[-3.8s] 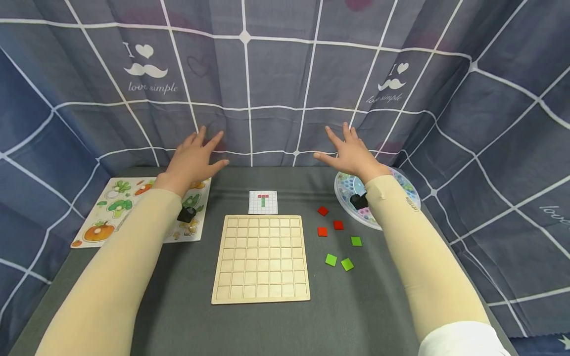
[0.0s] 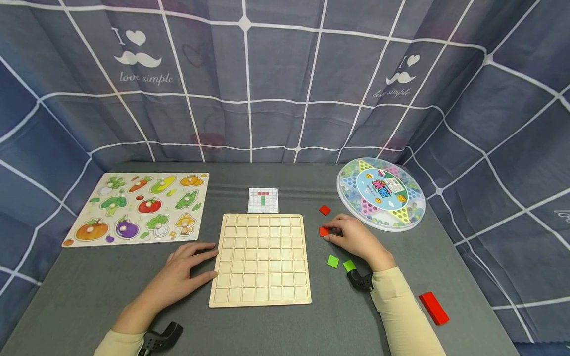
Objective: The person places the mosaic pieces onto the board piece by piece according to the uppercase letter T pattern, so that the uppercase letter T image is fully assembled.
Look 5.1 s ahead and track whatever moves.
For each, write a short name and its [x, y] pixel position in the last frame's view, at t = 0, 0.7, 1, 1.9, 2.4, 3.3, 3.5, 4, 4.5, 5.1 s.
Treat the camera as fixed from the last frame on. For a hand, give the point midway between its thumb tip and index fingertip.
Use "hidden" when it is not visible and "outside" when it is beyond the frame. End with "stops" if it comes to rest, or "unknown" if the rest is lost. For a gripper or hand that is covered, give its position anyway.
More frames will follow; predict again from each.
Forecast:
red square mosaic tile: [324, 231] [324, 232] [325, 231] [272, 226] [253, 232] stops
right hand: [322, 234] [323, 235] [324, 234] [269, 227] [249, 235] [254, 226] [266, 219] [294, 209] [314, 207] [322, 210]

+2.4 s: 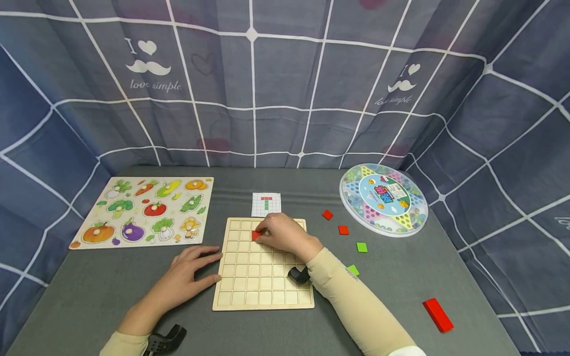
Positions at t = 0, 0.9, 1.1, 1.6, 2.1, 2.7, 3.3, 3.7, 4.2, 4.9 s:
red square mosaic tile: [328, 215] [328, 215] [328, 215] [328, 215] [328, 215] [327, 215] [327, 214] [327, 214] [319, 213] [280, 226]
right hand: [253, 239] [258, 230] [269, 222] [297, 213] [317, 211] [325, 214] [324, 215] [325, 215] [315, 215] [278, 227]

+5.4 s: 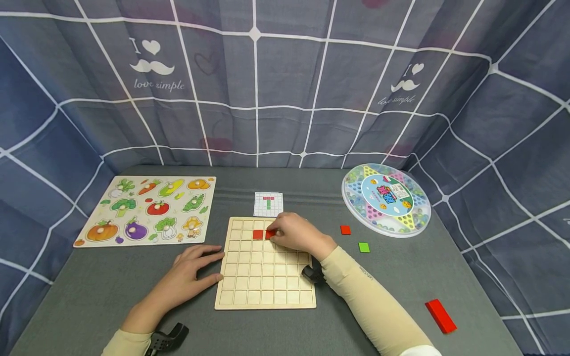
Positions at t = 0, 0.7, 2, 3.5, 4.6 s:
right hand: [267, 236] [264, 236] [312, 220] [343, 228] [341, 232]

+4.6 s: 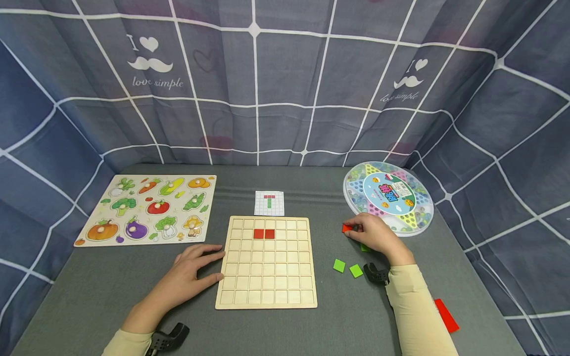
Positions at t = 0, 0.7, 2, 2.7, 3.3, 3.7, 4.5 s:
red square mosaic tile: [346, 228] [337, 221] [281, 234] stops
right hand: [343, 231] [334, 223] [276, 237] [280, 234] [301, 231] [325, 232] [360, 241]

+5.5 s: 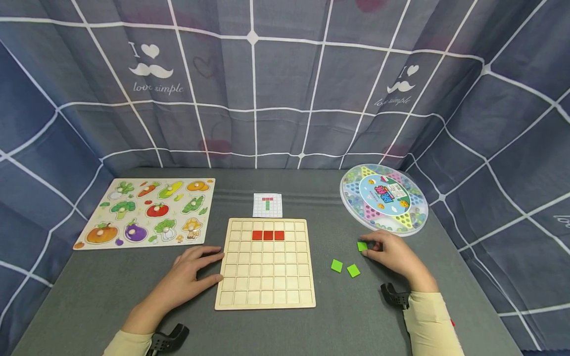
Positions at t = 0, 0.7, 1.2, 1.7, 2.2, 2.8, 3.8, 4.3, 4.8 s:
green square mosaic tile: [362, 246] [362, 246] [361, 246] [333, 236] [293, 238] [270, 245] stops
right hand: [361, 248] [360, 249] [360, 248] [331, 239] [291, 240] [267, 248] [271, 247] [301, 244] [329, 248]

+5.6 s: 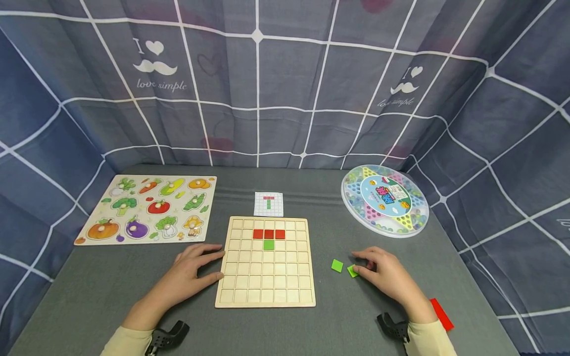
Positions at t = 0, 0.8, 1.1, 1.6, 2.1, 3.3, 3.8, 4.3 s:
green square mosaic tile: [353, 271] [353, 270] [354, 268] [355, 267] [355, 267] [345, 259] [314, 253] [285, 252]
right hand: [352, 264] [348, 269] [350, 268] [352, 269] [353, 271] [344, 262] [312, 256] [282, 255]

